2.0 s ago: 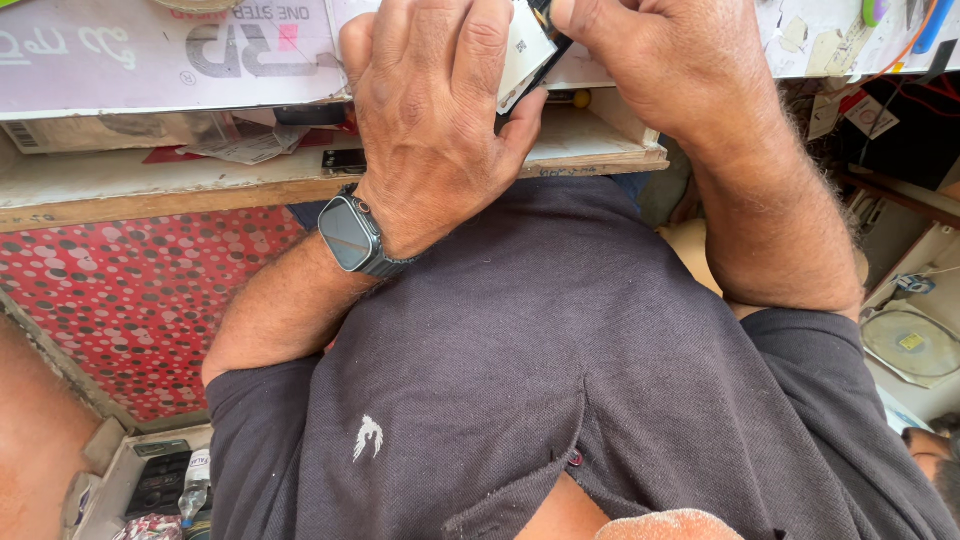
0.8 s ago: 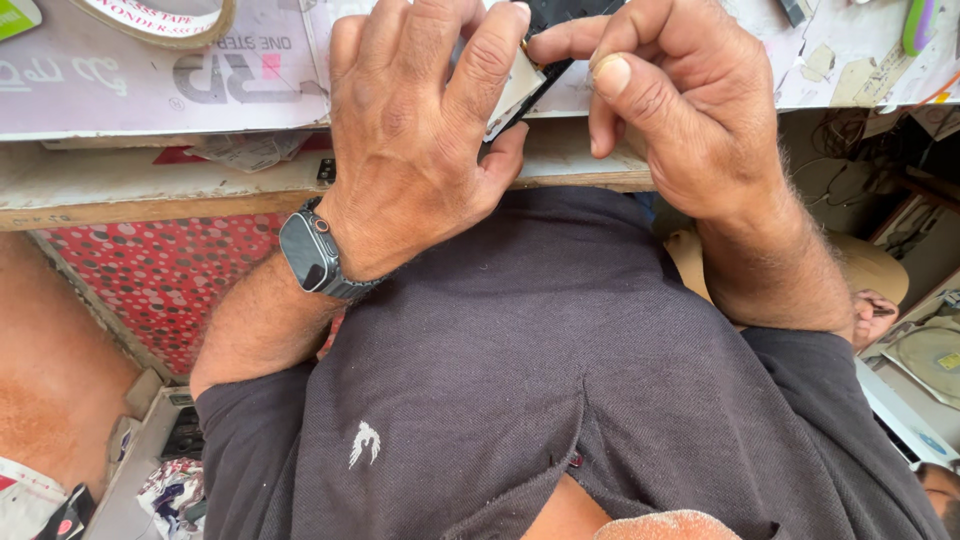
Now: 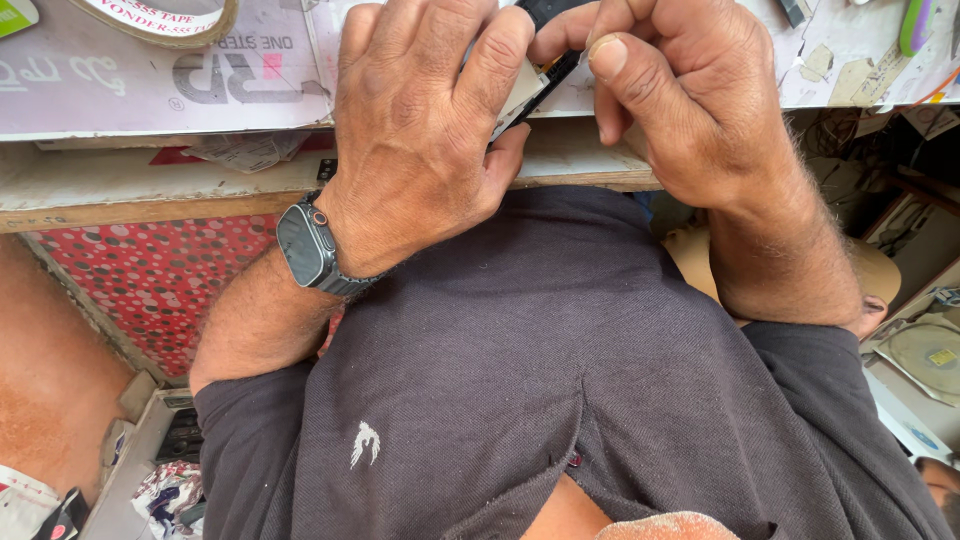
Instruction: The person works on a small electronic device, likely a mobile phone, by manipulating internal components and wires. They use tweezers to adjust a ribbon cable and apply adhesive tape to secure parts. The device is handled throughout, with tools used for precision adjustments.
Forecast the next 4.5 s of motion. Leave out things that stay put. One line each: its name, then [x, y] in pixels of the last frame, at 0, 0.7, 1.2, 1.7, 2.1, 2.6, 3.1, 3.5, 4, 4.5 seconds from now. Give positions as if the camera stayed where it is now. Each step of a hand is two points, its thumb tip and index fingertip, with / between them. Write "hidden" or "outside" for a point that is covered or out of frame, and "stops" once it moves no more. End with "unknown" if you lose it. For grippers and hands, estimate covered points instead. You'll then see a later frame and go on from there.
black opened keypad phone: [535, 63] [538, 71] [534, 71] [526, 79] [533, 70] [530, 68] [531, 73] stops
left hand: [496, 124]/[514, 34] [507, 127]/[526, 41] [505, 130]/[522, 44] [504, 131]/[513, 41] [506, 133]/[518, 31] [512, 129]/[515, 7] [510, 126]/[520, 21] [509, 130]/[518, 24] [508, 132]/[520, 8] [508, 130]/[525, 32]
right hand: [608, 34]/[583, 55] [608, 72]/[608, 81] [622, 75]/[614, 79] [579, 67]/[584, 66] [587, 52]/[584, 58] [580, 60]/[585, 72] [586, 69]/[586, 79] [599, 67]/[586, 74] [608, 66]/[598, 71] [561, 50]/[564, 51]

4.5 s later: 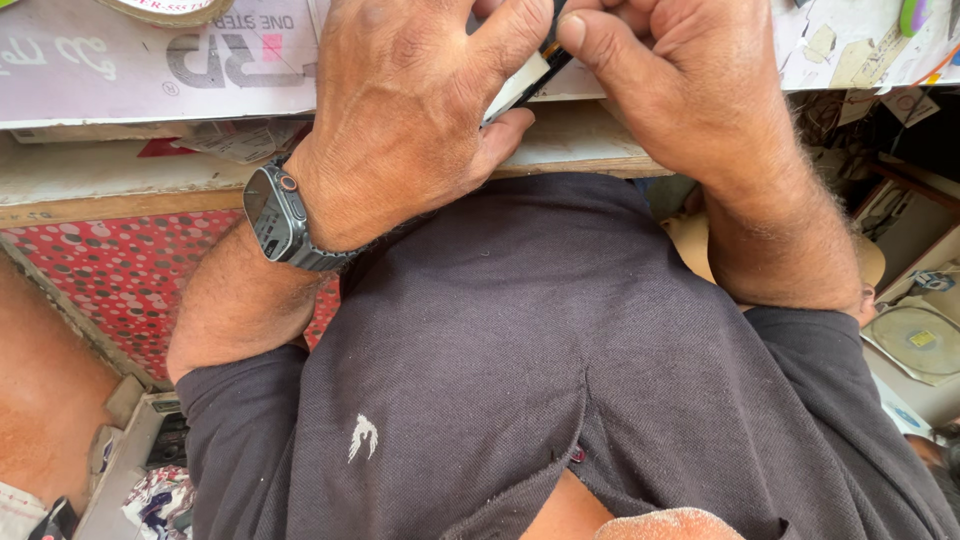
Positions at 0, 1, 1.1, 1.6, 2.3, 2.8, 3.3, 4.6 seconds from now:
left hand: [513, 111]/[535, 7] [513, 116]/outside [511, 113]/outside [506, 109]/outside [511, 102]/outside [511, 104]/[534, 34] [516, 116]/[535, 6] [522, 125]/outside
right hand: [569, 27]/[570, 28] [552, 16]/[554, 24] [551, 17]/[554, 27] [549, 17]/[558, 43] [555, 46]/[552, 27] [568, 58]/[561, 32] [576, 41]/[570, 30] [576, 18]/[577, 33]

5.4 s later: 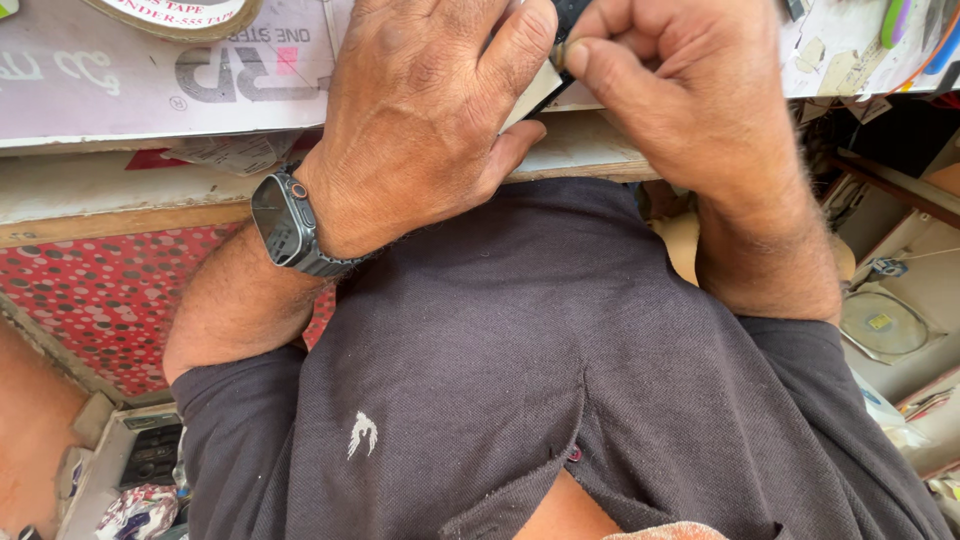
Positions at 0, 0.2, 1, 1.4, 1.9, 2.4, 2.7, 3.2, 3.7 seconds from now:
right hand: [576, 45]/[576, 56] [570, 34]/[574, 42] [570, 26]/[574, 32] [569, 37]/[575, 39] [572, 32]/[578, 33] [573, 33]/[576, 35] [567, 29]/[579, 39] [565, 31]/[577, 39] [567, 29]/[573, 32]

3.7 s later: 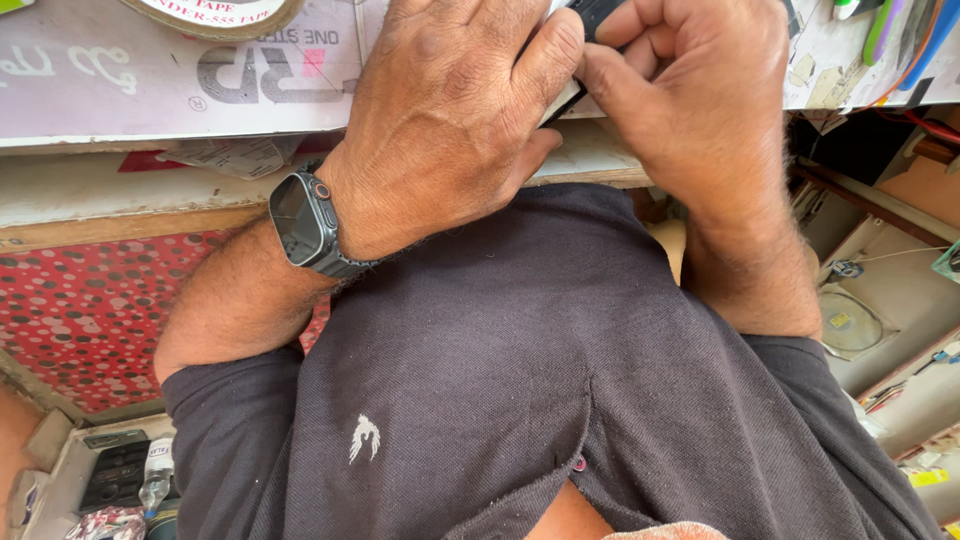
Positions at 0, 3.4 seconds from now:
black opened keypad phone: [569, 67] [541, 86]
left hand: [552, 139]/[567, 35] [525, 145]/[551, 85]

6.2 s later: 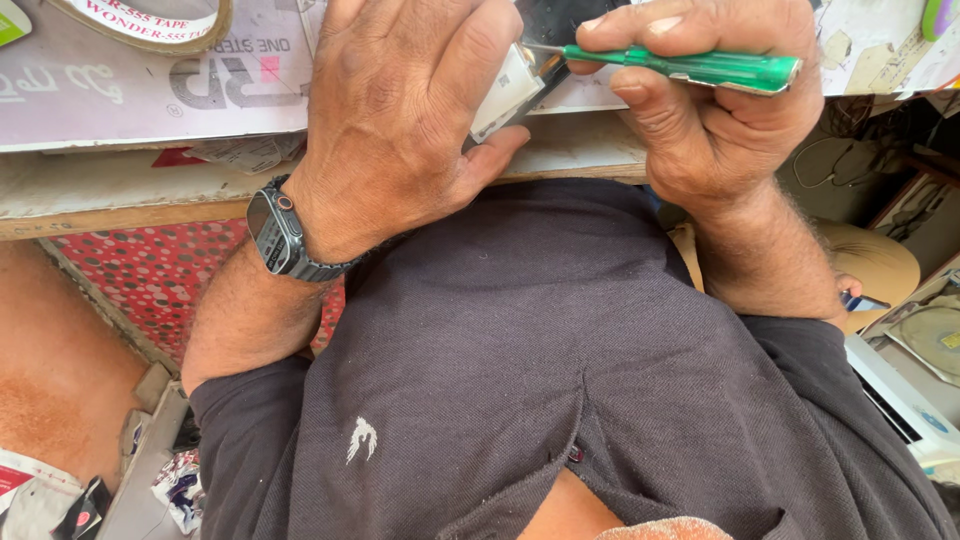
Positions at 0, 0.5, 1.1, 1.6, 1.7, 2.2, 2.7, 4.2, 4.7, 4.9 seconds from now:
black opened keypad phone: [534, 54] [535, 51] [530, 48] [527, 50] [523, 56] [516, 50] [512, 41] hidden [525, 31] [523, 11]
green-handled screwdriver: [682, 64] [676, 63] [682, 62] [682, 69] [683, 69] [629, 39] [541, 82] [667, 47] hidden hidden
left hand: [488, 144]/[498, 28] [488, 142]/[500, 46] [493, 139]/[506, 69] [490, 139]/[507, 64] [486, 144]/[509, 59] [435, 115]/[470, 37] [448, 92]/[468, 64] unknown
right hand: [620, 79]/[668, 25] [613, 76]/[664, 30] [622, 71]/[676, 25] [627, 67]/[680, 27] [636, 73]/[682, 37] [602, 60]/[620, 26] [565, 79]/[543, 41] [633, 54]/[650, 32] unknown

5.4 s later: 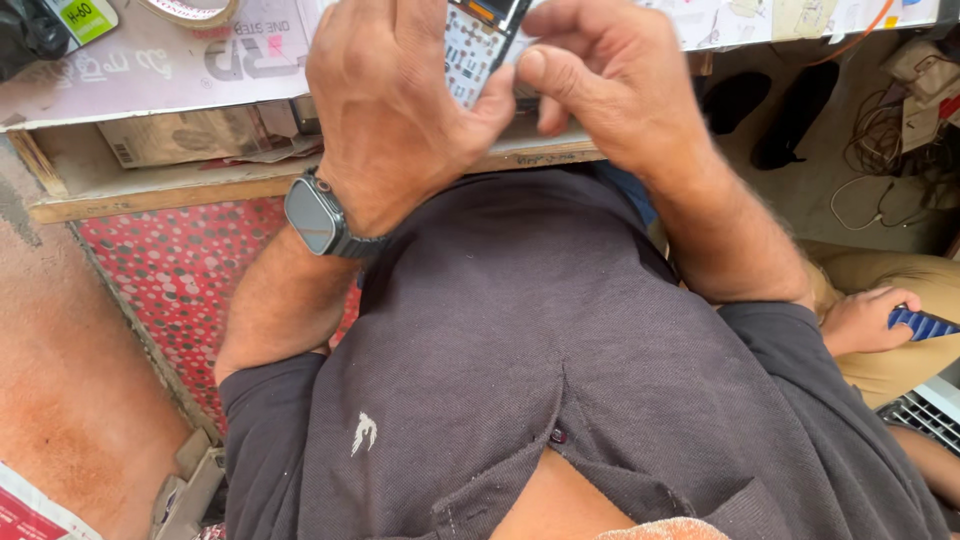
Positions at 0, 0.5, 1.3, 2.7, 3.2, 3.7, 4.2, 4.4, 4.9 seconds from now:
black opened keypad phone: [480, 18] [506, 29] [503, 13] [513, 22] [507, 11] [497, 21] stops
left hand: [491, 71]/outside [492, 57]/[493, 26] [477, 48]/[476, 9] [498, 59]/[482, 35] [489, 53]/outside [481, 32]/[486, 12] [476, 7]/outside [474, 9]/outside [466, 11]/outside
right hand: [530, 58]/[517, 33] [541, 30]/[535, 48] [543, 39]/[526, 13] [553, 41]/[546, 46] [557, 51]/[526, 34] [542, 64]/[533, 54] [542, 64]/[532, 54] [539, 62]/[530, 45] [538, 62]/[531, 41]

